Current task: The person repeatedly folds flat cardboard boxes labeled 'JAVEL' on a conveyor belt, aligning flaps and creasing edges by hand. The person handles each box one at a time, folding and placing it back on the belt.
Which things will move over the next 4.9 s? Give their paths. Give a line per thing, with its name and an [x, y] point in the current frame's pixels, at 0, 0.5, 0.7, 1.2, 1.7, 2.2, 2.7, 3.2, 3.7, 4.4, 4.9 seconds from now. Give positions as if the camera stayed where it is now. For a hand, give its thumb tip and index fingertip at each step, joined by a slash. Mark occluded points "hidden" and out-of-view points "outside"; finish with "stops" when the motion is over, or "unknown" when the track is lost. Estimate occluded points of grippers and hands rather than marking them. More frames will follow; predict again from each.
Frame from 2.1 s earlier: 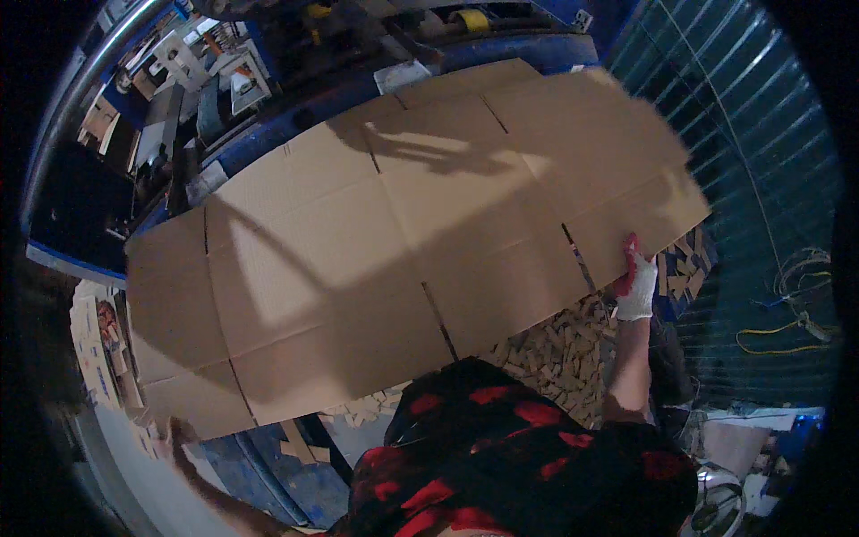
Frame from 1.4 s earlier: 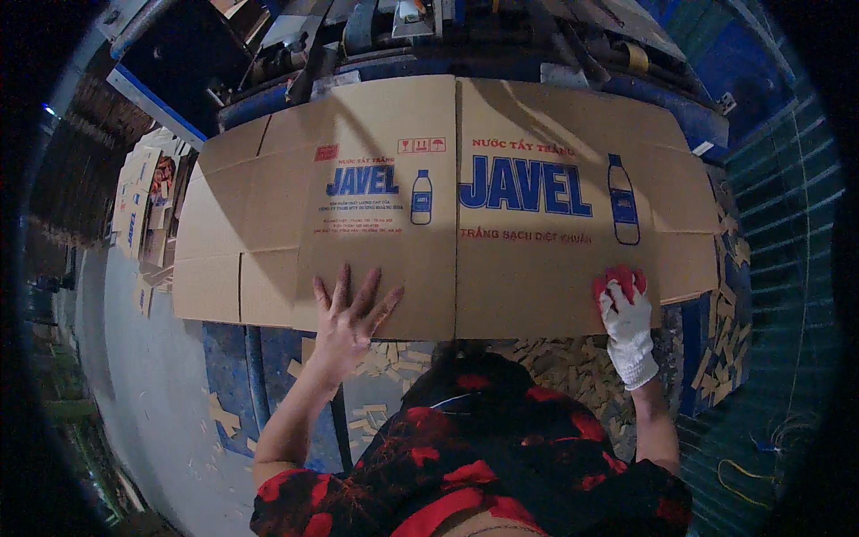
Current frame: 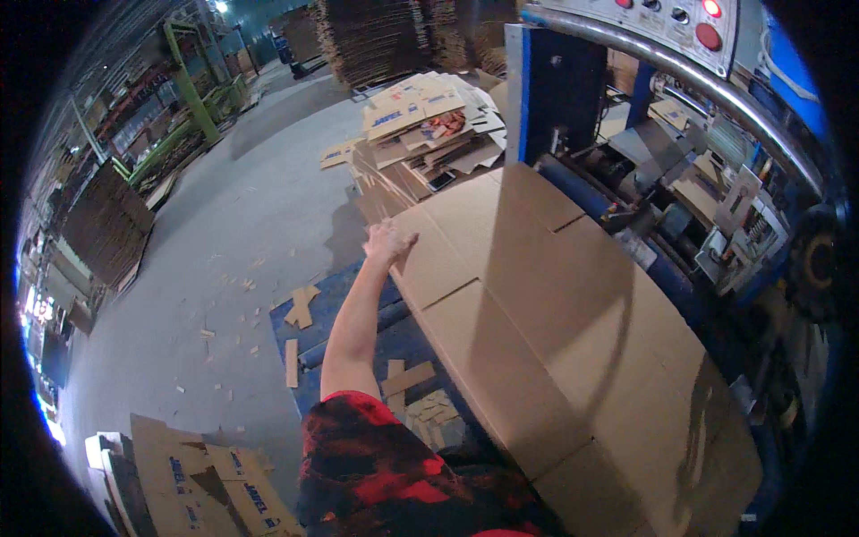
JAVEL cardboard box: [577, 342] [594, 389] [646, 436] [629, 389] [618, 370] [637, 390] [627, 387] [628, 394] [634, 387] [634, 392] [655, 386]
left hand: [421, 235]/[403, 221] [408, 249]/[395, 232] [414, 226]/[405, 214] [423, 216]/[419, 200] [406, 246]/[415, 239] [484, 393]/[529, 397] [564, 292]/[553, 261] [531, 268]/[527, 240] [553, 290]/[544, 258] [538, 326]/[543, 287] [499, 382]/[527, 333]
right hand: [659, 486]/[677, 473] outside outside outside [627, 531]/[629, 514] [624, 527]/[632, 511] [700, 491]/[722, 481] [701, 469]/[720, 466] [706, 466]/[724, 461] [664, 493]/[692, 473] [611, 514]/[650, 487]

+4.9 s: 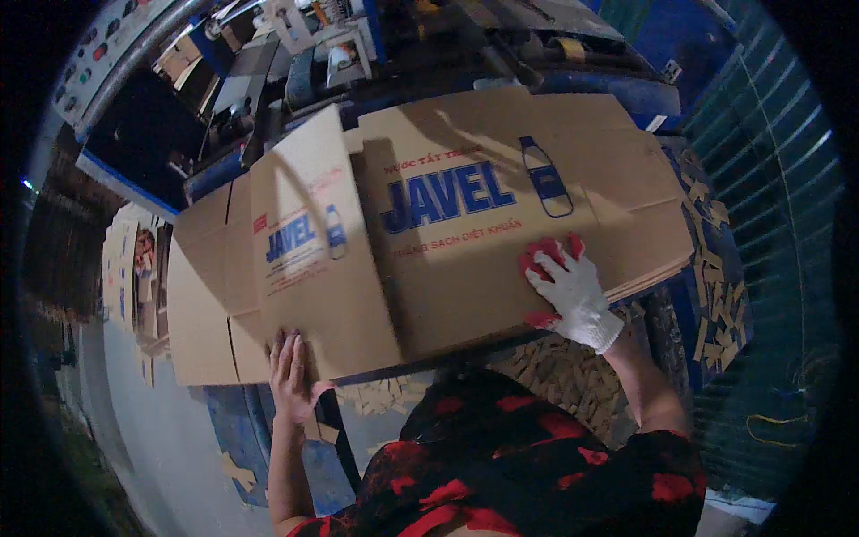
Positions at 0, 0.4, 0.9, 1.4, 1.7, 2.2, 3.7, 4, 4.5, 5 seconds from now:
JAVEL cardboard box: [409, 235] [405, 177] [395, 172] [373, 90] [301, 57] hidden hidden hidden hidden hidden
JAVEL cardboard box: [212, 289] [212, 289] [212, 289] [212, 289] [349, 254] [428, 247] [405, 252] [399, 243] [398, 198] [380, 109]
left hand: [334, 381]/[300, 335] [336, 329]/[309, 286] [335, 314]/[311, 274] [315, 163]/[300, 141] [200, 324]/[188, 334] [193, 351]/[182, 346] [332, 373]/[339, 340] [325, 360]/[332, 331] [317, 318]/[324, 280] [311, 188]/[319, 159]
right hand: [536, 319]/[532, 270] [523, 256]/[520, 210] [527, 257]/[526, 213] [492, 105]/[487, 79] [602, 196]/[608, 164] [678, 296]/[697, 293] [558, 295]/[567, 270] [553, 288]/[563, 267] [567, 247]/[545, 220] [514, 131]/[493, 114]

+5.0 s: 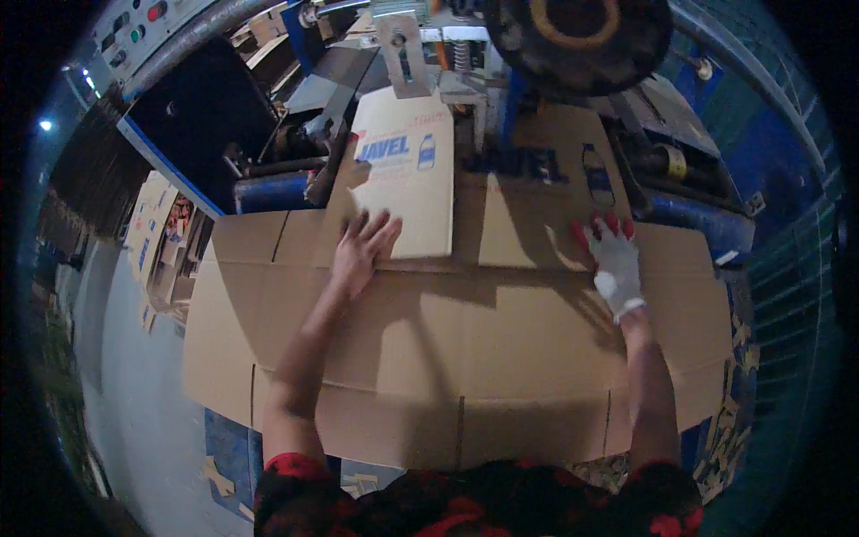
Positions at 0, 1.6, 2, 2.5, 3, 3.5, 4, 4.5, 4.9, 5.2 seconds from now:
JAVEL cardboard box: [450, 336] [488, 371] [478, 353] [474, 336] [474, 195] [408, 89] hidden hidden hidden hidden
JAVEL cardboard box: hidden hidden [244, 341] [244, 341] [244, 341] [434, 327] [489, 352] [491, 358] [487, 363] [485, 343]
left hand: [379, 245]/[397, 218] [189, 361]/[189, 346] [354, 431]/[382, 411] [353, 410]/[370, 387] [379, 263]/[389, 234] [229, 290]/[216, 280] [197, 356]/[188, 351] [189, 391]/[180, 375] [366, 431]/[388, 414] [352, 412]/[379, 396]
right hand: [605, 251]/[591, 226] [645, 442]/[660, 425] [604, 435]/[599, 421] [605, 415]/[596, 397] [609, 265]/[590, 242] [667, 309]/[682, 276] [679, 445]/[689, 441] [644, 457]/[655, 444] [594, 435]/[590, 429] [593, 416]/[590, 413]

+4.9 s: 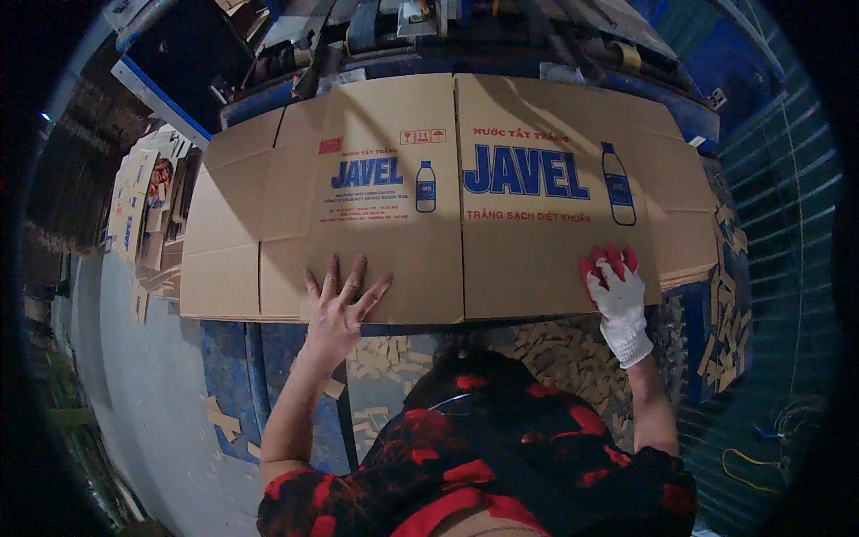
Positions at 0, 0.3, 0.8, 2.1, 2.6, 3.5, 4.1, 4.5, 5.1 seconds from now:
JAVEL cardboard box: [476, 199] [471, 187] [440, 56] hidden hidden hidden hidden hidden hidden
JAVEL cardboard box: [242, 215] [242, 215] [242, 215] [488, 215] [451, 203] [440, 196] [447, 192] [442, 211] [439, 196]
left hand: [368, 304]/[388, 275] [351, 288]/[376, 259] [358, 122]/[369, 100] [153, 291]/[152, 291] [228, 307]/[211, 282] [306, 272]/[301, 238] [275, 204]/[271, 193] [274, 222]/[263, 208] [268, 210]/[263, 193]
right hand: [596, 278]/[590, 268] [590, 259]/[586, 252] [552, 113]/[536, 98] [707, 286]/[721, 274] [667, 285]/[688, 258] [587, 301]/[564, 264] [625, 154]/[614, 160] [601, 175]/[605, 175] [623, 146]/[621, 143]

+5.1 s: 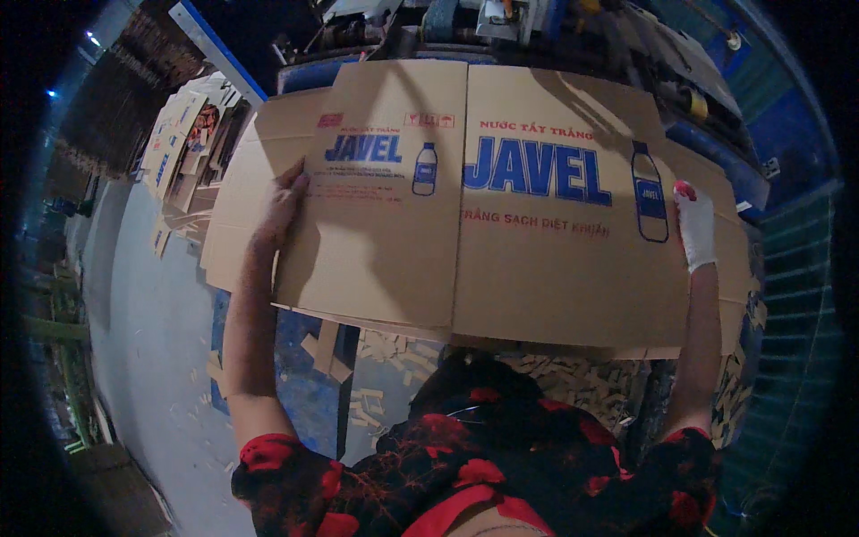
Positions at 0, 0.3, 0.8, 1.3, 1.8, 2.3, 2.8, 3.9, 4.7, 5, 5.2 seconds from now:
JAVEL cardboard box: [483, 201] [495, 216] [502, 214] [500, 221] [510, 214] [525, 150] [511, 53] hidden hidden hidden hidden
JAVEL cardboard box: [248, 181] [248, 181] [248, 181] [248, 181] [248, 181] [248, 181] [248, 181] [534, 221] [513, 209] [518, 209] [523, 206]
left hand: [308, 177]/[306, 159] [335, 206]/[327, 184] [354, 184]/[332, 175] [352, 182]/[336, 171] [388, 336]/[370, 269] [347, 233]/[372, 192] [419, 98]/[415, 71] [180, 225]/[181, 220] [363, 292]/[382, 254] [381, 297]/[405, 267] [373, 293]/[399, 265]
right hand: [676, 191]/[673, 188] [674, 219]/[679, 206] [653, 216]/[671, 200] [652, 211]/[668, 193] [599, 361]/[608, 305] [596, 290]/[601, 242] [613, 128]/[611, 103] [718, 346]/[743, 352] [637, 321]/[636, 311] [635, 324]/[631, 313] [638, 315]/[635, 301]

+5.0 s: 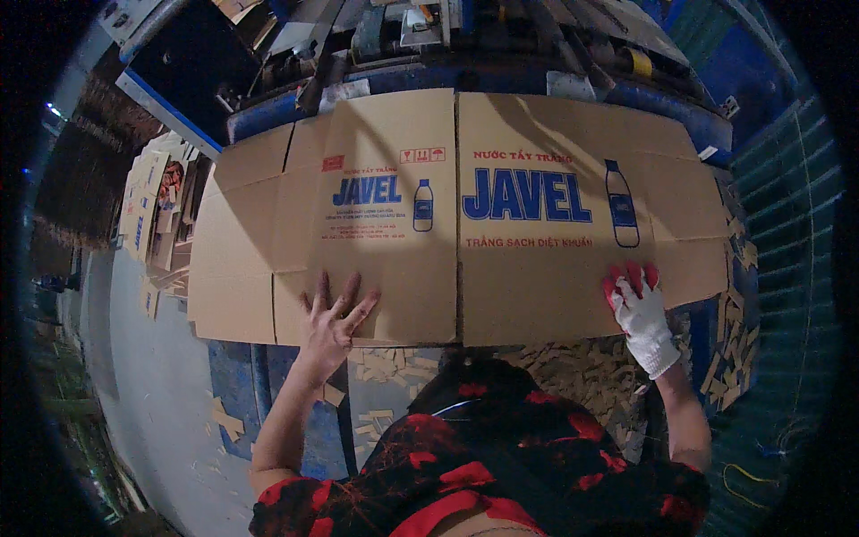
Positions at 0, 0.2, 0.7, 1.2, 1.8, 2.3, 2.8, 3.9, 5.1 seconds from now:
JAVEL cardboard box: [470, 215] [475, 210] [451, 107] [375, 18] hidden hidden hidden hidden hidden
JAVEL cardboard box: [242, 235] [242, 235] [242, 235] [416, 207] [453, 225] [475, 226] [449, 218] [465, 170] hidden
JAVEL cardboard box: hidden hidden hidden hidden hidden hidden hidden [461, 300] [485, 232]
left hand: [361, 323]/[376, 291] [354, 320]/[371, 290] [337, 192]/[346, 164] [237, 229]/[214, 230] [207, 304]/[194, 302] [150, 303]/[149, 289] [140, 316]/[145, 299] [374, 274]/[374, 240] [205, 304]/[191, 310]
right hand: [614, 297]/[608, 287] [614, 288]/[609, 276] [582, 168]/[565, 149] [661, 188]/[676, 157] [692, 305]/[693, 295] [689, 312]/[696, 294] [728, 271]/[739, 248] [579, 234]/[568, 215] [695, 321]/[718, 324]

